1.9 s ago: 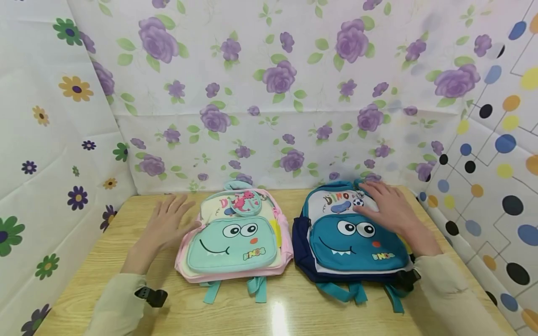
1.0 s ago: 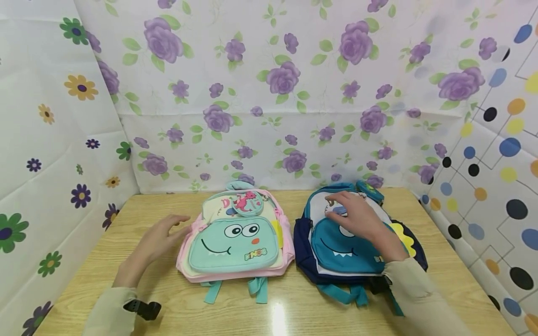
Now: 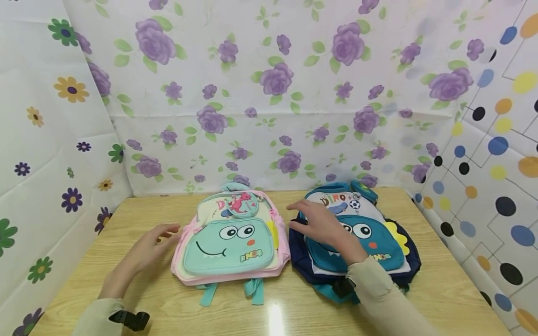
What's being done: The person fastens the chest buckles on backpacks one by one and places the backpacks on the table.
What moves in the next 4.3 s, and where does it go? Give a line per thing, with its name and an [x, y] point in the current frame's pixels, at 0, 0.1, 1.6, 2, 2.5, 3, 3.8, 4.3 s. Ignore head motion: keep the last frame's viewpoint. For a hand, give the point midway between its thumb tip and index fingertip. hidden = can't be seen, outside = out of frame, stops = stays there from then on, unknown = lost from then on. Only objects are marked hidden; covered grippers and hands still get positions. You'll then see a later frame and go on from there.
pink and mint dinosaur backpack: [231, 240] [231, 240] [229, 239] [225, 238] [219, 237] [216, 234] [215, 229] [213, 226]
left hand: [179, 228] [179, 229] [183, 232] [182, 231] [177, 225] [174, 217] [179, 202] [182, 195]
right hand: [284, 215] [281, 217] [255, 237] [252, 240] [245, 243] [243, 244] stops

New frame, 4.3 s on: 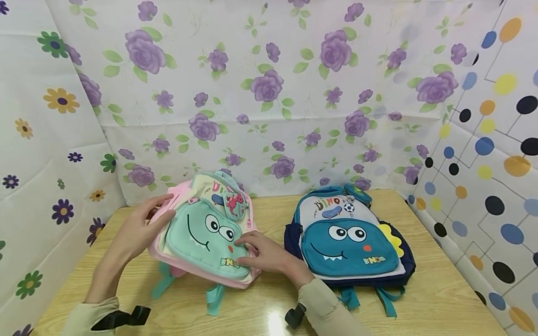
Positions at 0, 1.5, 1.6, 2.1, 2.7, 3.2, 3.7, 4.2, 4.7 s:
pink and mint dinosaur backpack: [207, 232] [198, 228] [198, 228] [200, 226] [202, 226] [204, 225] [207, 226] [211, 225] [217, 225]
left hand: [174, 202] [184, 188] [185, 188] [192, 184] [206, 182] [213, 183] [220, 182] [229, 181] [236, 181]
right hand: [233, 251] [220, 249] [219, 250] [215, 248] [209, 249] [218, 245] [231, 234] [242, 224] [248, 213]

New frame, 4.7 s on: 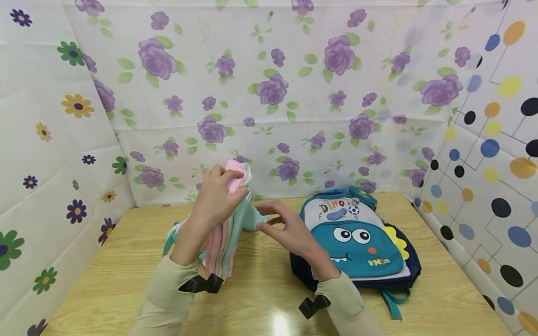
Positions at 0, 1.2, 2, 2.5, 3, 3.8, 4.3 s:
pink and mint dinosaur backpack: [224, 225] [239, 223] [248, 224] [250, 226] [250, 230] [243, 235] [238, 238]
left hand: [242, 182] [270, 186] [275, 188] [236, 192] [214, 211] [204, 226] [201, 228]
right hand: [254, 213] [267, 204] [280, 198] [285, 202] [287, 208] [283, 220] [278, 229]

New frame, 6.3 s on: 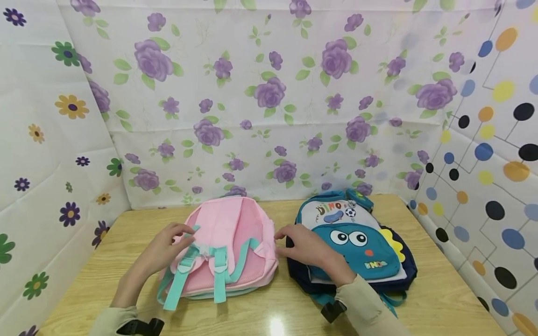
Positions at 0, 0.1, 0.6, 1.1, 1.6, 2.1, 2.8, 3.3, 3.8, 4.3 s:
left hand: [194, 234] [194, 234] [201, 233] [201, 235] [203, 240] [200, 245] [203, 249] [204, 253] [208, 251] [210, 252]
right hand: [271, 242] [271, 240] [257, 237] [241, 237] [222, 241] [211, 245] [209, 251] [209, 252] [211, 251] [218, 249]

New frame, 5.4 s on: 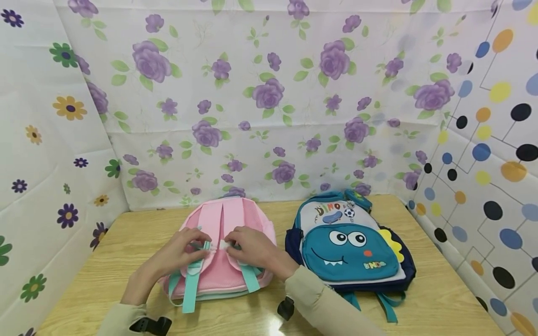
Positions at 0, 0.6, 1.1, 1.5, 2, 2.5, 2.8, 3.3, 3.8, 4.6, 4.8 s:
left hand: [209, 245] [209, 244] [210, 244] [213, 245] [215, 247] [216, 249] [216, 245] [222, 245] [240, 244] [270, 246] [275, 245]
right hand: [225, 243] [222, 242] [222, 242] [221, 242] [221, 242] [223, 245] [226, 243] [239, 239] [256, 237] [279, 235] [283, 235]

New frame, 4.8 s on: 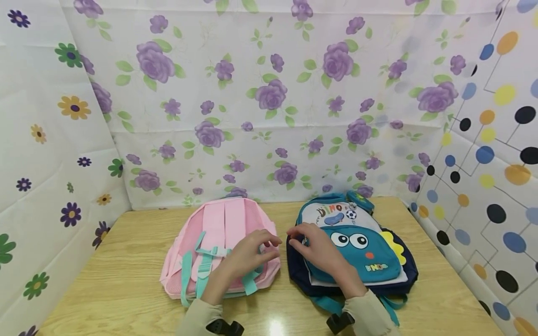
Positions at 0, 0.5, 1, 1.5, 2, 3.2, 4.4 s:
left hand: [277, 246] [287, 248] [295, 249] [302, 248] [304, 248] [307, 254] [312, 255]
right hand: [285, 236] [294, 232] [308, 227] [326, 223] [344, 220] [374, 226] [378, 222]

